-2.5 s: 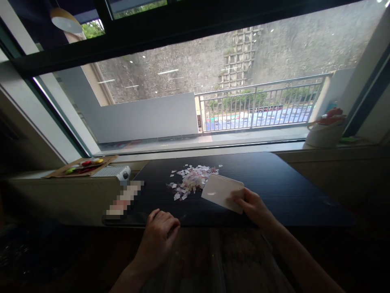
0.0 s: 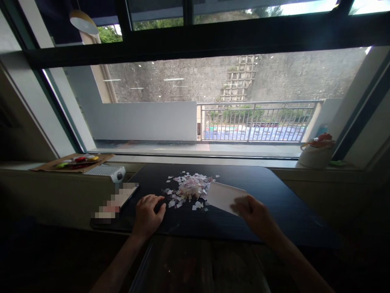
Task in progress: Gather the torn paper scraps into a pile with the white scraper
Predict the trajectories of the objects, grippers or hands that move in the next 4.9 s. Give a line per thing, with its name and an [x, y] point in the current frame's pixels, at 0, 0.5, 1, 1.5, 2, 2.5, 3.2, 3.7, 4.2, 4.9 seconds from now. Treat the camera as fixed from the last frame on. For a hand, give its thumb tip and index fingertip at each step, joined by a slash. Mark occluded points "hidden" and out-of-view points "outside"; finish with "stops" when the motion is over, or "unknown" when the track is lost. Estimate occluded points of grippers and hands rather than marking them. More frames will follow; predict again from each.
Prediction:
white plastic scraper: [227, 199] [237, 199] [242, 206] [249, 212] [250, 218] [254, 221] [224, 204] [212, 218] [215, 208] [231, 195]
right hand: [235, 204]/[234, 205] [245, 204]/[244, 204] [257, 210]/[256, 213] [258, 214]/[256, 213] [259, 222]/[256, 218] [265, 226]/[259, 220] [230, 209]/[231, 210] [219, 220]/[220, 219] [223, 211]/[222, 210] [241, 199]/[240, 200]

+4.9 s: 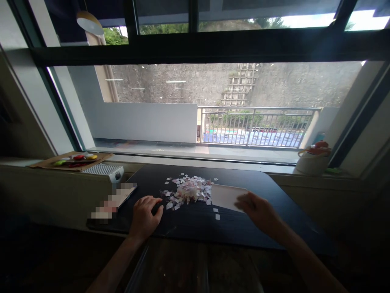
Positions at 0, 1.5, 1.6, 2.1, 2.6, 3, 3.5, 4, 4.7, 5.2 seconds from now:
white plastic scraper: [229, 198] [238, 208] [238, 211] [238, 221] [239, 207] [215, 199] [221, 196] [216, 205] [220, 208] [220, 204]
left hand: [161, 205]/[162, 201] [161, 204]/[161, 201] [161, 205]/[161, 201] [161, 204]/[161, 200] [164, 219]/[165, 215] [160, 232]/[164, 223] [159, 232]/[163, 223] [160, 232]/[164, 223] [159, 233]/[164, 224] [158, 207]/[160, 203]
right hand: [238, 202]/[237, 202] [247, 212]/[246, 212] [247, 214]/[245, 213] [248, 225]/[243, 220] [247, 212]/[246, 212] [224, 201]/[222, 202] [228, 202]/[226, 201] [226, 208]/[225, 208] [228, 214]/[226, 215] [226, 209]/[225, 211]

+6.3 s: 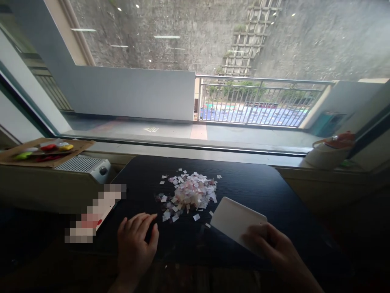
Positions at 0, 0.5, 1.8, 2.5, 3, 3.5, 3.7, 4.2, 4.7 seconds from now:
white plastic scraper: [238, 224] [243, 227] [215, 238] [223, 232] [228, 241] [214, 243] [207, 252] [211, 262] [257, 228]
left hand: [153, 225]/[156, 217] [154, 224]/[155, 218] [152, 224]/[155, 216] [148, 255]/[152, 241] [140, 284]/[155, 248] [140, 286]/[154, 248] [140, 286]/[154, 248] [141, 285]/[154, 249] [190, 253]/[200, 239]
right hand: [249, 230]/[246, 231] [258, 230]/[254, 231] [228, 243]/[226, 246] [232, 242]/[228, 241] [236, 249]/[234, 250] [227, 247]/[223, 249] [223, 258]/[220, 263] [228, 264]/[223, 268] [268, 241]/[265, 239]

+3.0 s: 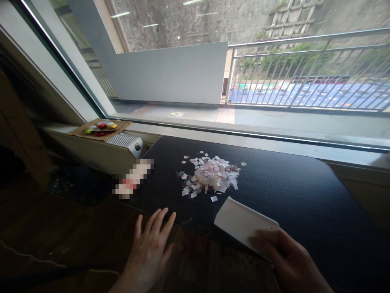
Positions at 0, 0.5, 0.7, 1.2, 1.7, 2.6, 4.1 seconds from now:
white plastic scraper: [246, 227] [230, 225] [222, 231] [225, 241] [285, 224] [261, 206] [274, 201]
left hand: [163, 238]/[175, 215] [163, 239]/[175, 215] [163, 239]/[175, 215] [164, 239]/[174, 216] [205, 227]/[216, 218] [191, 225]/[200, 214] [190, 229]/[197, 215]
right hand: [255, 238]/[251, 237] [244, 233]/[239, 233] [238, 241]/[234, 244] [243, 248]/[237, 249] [298, 241]/[293, 238] [277, 222]/[272, 219] [286, 212]/[282, 213]

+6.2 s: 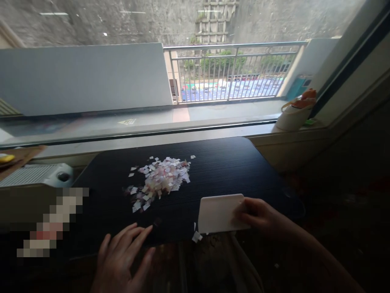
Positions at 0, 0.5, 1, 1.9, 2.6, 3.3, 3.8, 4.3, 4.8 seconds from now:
white plastic scraper: [222, 213] [216, 216] [222, 215] [175, 220] [170, 202] [176, 206] [217, 211] [214, 209] [213, 211]
left hand: [145, 250]/[151, 230] [145, 250]/[150, 230] [142, 250]/[147, 232] [118, 257]/[126, 239] [120, 257]/[128, 237] [119, 256]/[127, 238] [121, 255]/[128, 237] [125, 254]/[130, 236] [125, 255]/[130, 237]
right hand: [234, 214]/[234, 216] [227, 215]/[229, 219] [231, 216]/[233, 220] [184, 219]/[186, 224] [179, 207]/[176, 207] [181, 212]/[181, 214] [223, 212]/[224, 216] [223, 206]/[224, 209] [222, 210]/[222, 212]

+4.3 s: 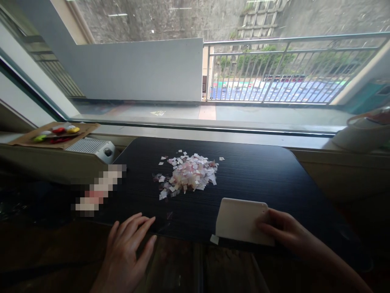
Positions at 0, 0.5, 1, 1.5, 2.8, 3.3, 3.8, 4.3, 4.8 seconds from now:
white plastic scraper: [244, 221] [242, 224] [218, 212] [191, 211] [196, 200] [200, 199] [195, 197] [188, 213] [199, 209]
left hand: [150, 236]/[155, 220] [150, 237]/[156, 221] [150, 236]/[158, 221] [147, 238]/[155, 223] [142, 238]/[151, 223] stops
right hand: [257, 223]/[255, 225] [255, 226]/[252, 228] [231, 216]/[228, 216] [201, 214]/[202, 219] [205, 209]/[201, 204] [209, 209]/[205, 205] [202, 201]/[203, 204] [198, 217]/[199, 222] [206, 217]/[206, 220]

